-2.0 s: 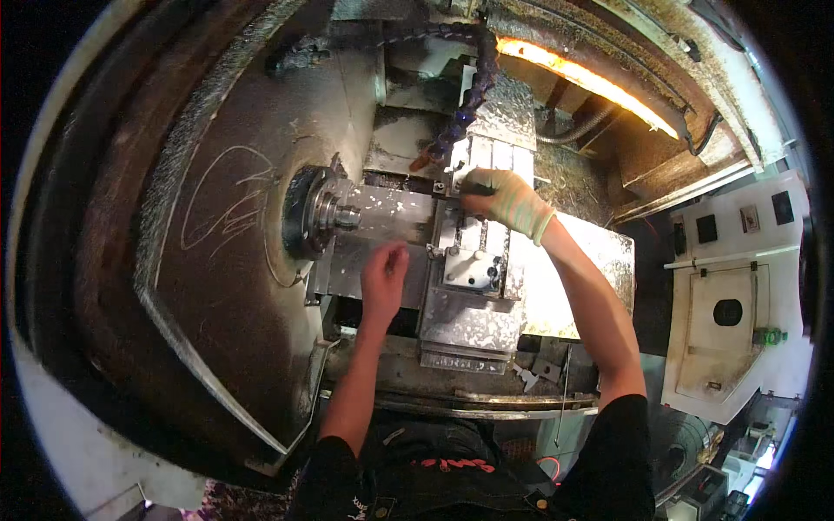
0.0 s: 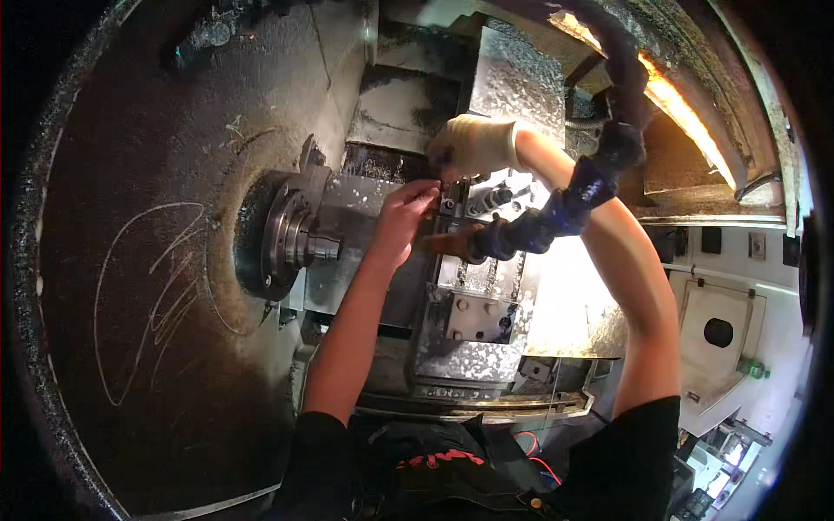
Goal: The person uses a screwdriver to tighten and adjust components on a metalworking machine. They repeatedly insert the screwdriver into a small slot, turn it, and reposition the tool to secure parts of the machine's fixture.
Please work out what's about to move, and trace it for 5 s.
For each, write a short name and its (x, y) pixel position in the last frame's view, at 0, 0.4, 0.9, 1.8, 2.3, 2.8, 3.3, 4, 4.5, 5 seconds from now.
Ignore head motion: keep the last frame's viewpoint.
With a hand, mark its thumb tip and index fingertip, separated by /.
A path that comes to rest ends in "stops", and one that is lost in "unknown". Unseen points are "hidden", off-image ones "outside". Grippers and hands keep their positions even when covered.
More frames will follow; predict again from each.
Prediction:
left hand: (433, 191)/(439, 184) (434, 189)/(438, 184) (437, 191)/(443, 187) (438, 189)/(443, 186) (436, 190)/(443, 185) (438, 191)/(447, 183) (440, 192)/(450, 185) (435, 175)/(450, 169) (403, 242)/(404, 220) (279, 483)/(276, 476)
right hand: (448, 177)/(437, 171) (449, 181)/(439, 177) (448, 180)/(440, 175) (451, 183)/(438, 181) (448, 184)/(440, 181) (449, 185)/(442, 178) (453, 184)/(444, 176) (451, 172)/(438, 148) (453, 140)/(446, 134) (516, 134)/(506, 122)

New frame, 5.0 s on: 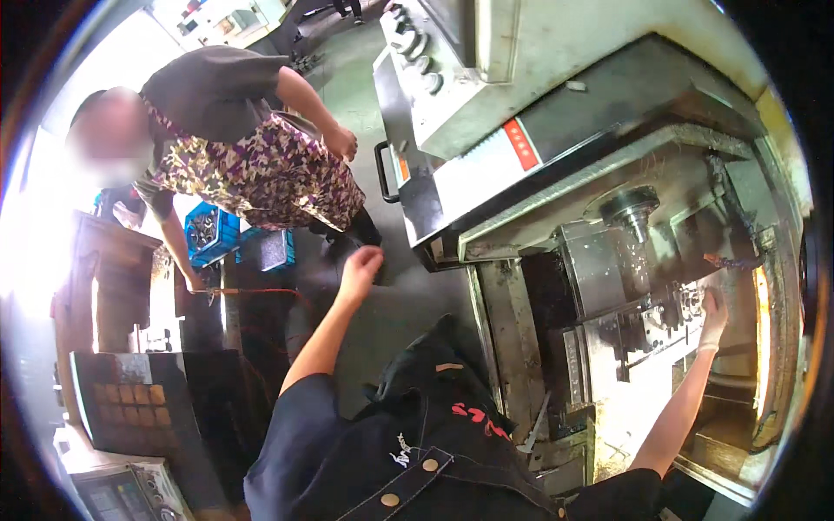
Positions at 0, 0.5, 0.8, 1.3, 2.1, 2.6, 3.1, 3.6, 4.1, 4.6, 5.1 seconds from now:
screwdriver with yellow and black handle: hidden hidden hidden hidden (399, 345) (434, 363) (578, 298) (610, 279) (621, 278) (622, 278) (630, 280)
left hand: (386, 257)/(388, 253) (269, 291)/(269, 293) (239, 290)/(232, 309) (235, 302)/(226, 300) (407, 357)/(418, 351) (435, 382)/(441, 363) (567, 311)/(570, 298) (593, 290)/(593, 286) (607, 285)/(609, 284) (607, 283)/(614, 284) (615, 284)/(621, 285)
right hand: (712, 295)/(711, 290) (636, 369)/(639, 352) (549, 360)/(551, 351) (470, 360)/(484, 359) (528, 413)/(529, 403) (552, 394)/(554, 388) (633, 397)/(632, 391) (670, 376)/(669, 371) (689, 300)/(695, 297) (671, 285)/(667, 279) (672, 285)/(671, 282)

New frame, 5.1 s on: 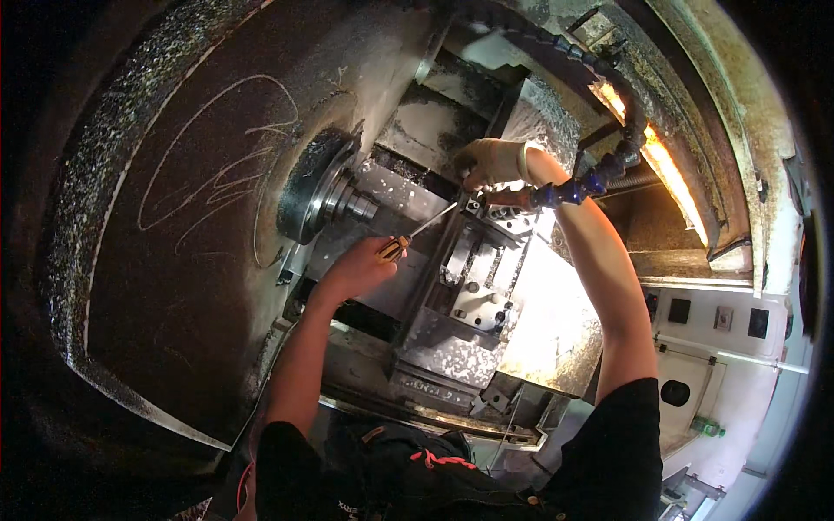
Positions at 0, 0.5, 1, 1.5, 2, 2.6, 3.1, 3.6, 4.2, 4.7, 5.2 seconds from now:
screwdriver with yellow and black handle: (407, 240) (404, 240) (364, 321) (223, 502) (171, 425) (168, 430) (177, 436) (159, 434) hidden hidden hidden
left hand: (392, 267)/(401, 255) (390, 269)/(400, 256) (365, 340)/(362, 316) (224, 490)/(213, 487) (177, 421)/(162, 415) (168, 422)/(154, 416) (177, 439)/(166, 434) (159, 451)/(148, 447) (154, 428)/(148, 413) (390, 352)/(388, 339) (462, 192)/(468, 190)
right hand: (470, 184)/(464, 178) (472, 186)/(469, 186) (486, 167)/(473, 152) (491, 136)/(484, 121) (502, 145)/(509, 131) (497, 167)/(500, 155) (495, 159)/(489, 151) (477, 157)/(477, 137) (470, 172)/(462, 157) (477, 176)/(474, 165) (476, 191)/(470, 183)

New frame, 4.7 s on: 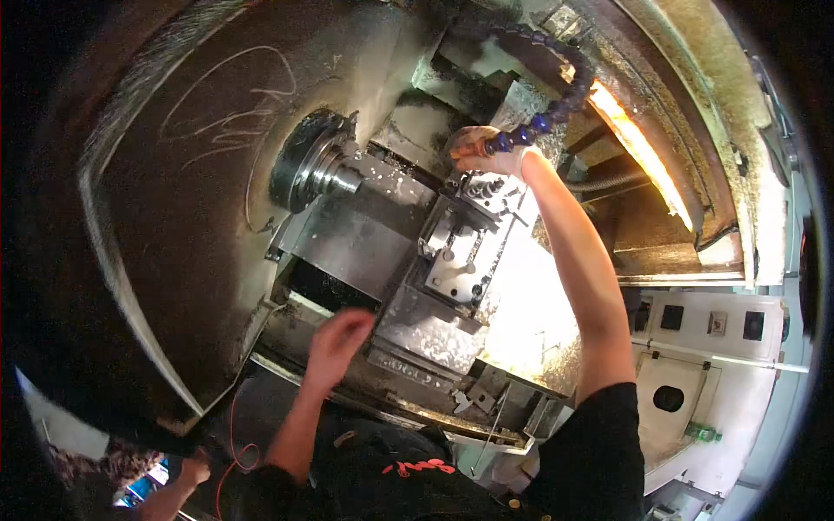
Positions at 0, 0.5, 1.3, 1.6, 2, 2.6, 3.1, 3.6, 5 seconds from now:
left hand: (367, 329)/(366, 317) (443, 180)/(450, 179) (446, 184)/(453, 180) (446, 186)/(451, 181) (447, 187)/(459, 186) stops
right hand: (458, 164)/(456, 156) (456, 177)/(451, 170) stops

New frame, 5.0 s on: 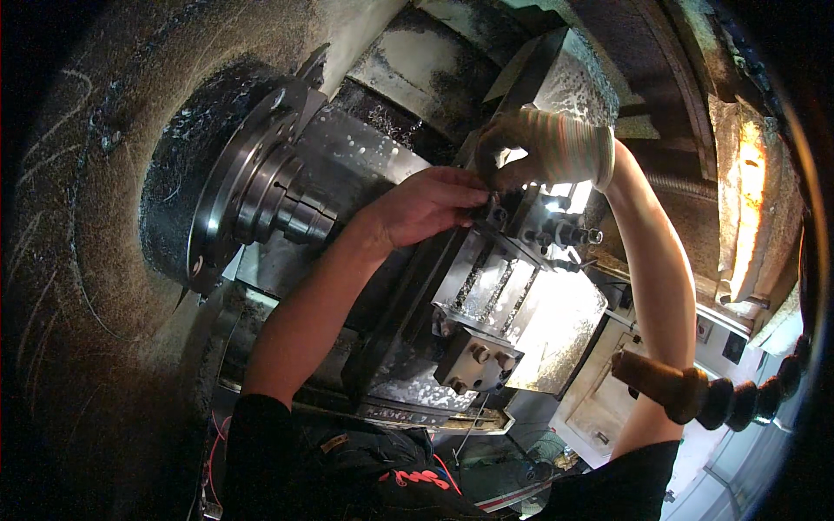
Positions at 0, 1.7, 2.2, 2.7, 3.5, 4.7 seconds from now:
left hand: (473, 192)/(488, 189) (471, 191)/(494, 185) (478, 188)/(495, 184) (474, 192)/(493, 187) (450, 166)/(468, 165) (460, 168)/(473, 160)
right hand: (499, 188)/(490, 172) (506, 187)/(496, 177) (503, 184)/(497, 180) (516, 165)/(509, 152) (545, 350)/(547, 350) (534, 243)/(535, 219)

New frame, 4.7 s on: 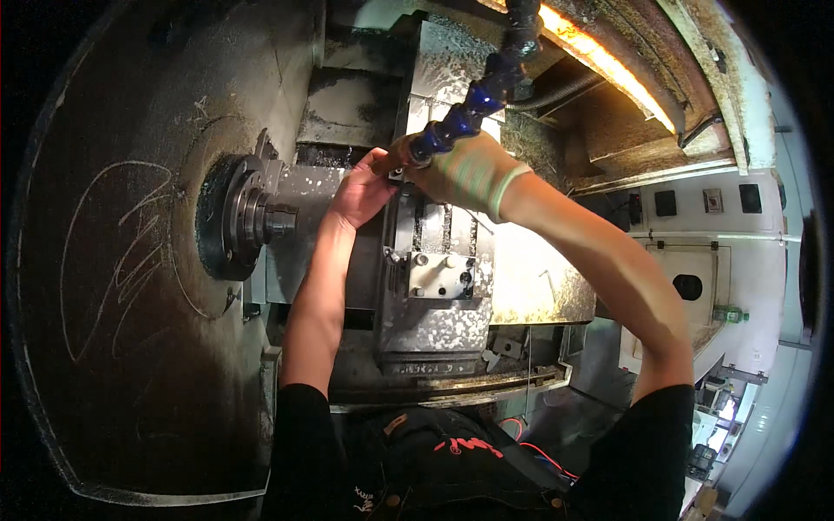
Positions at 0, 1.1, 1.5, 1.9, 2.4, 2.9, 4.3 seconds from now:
right hand: (421, 176)/(418, 162) (406, 168)/(405, 155) (398, 170)/(395, 153) (393, 173)/(384, 145) (472, 124)/(477, 116) (454, 132)/(450, 113) (454, 117)/(440, 91)

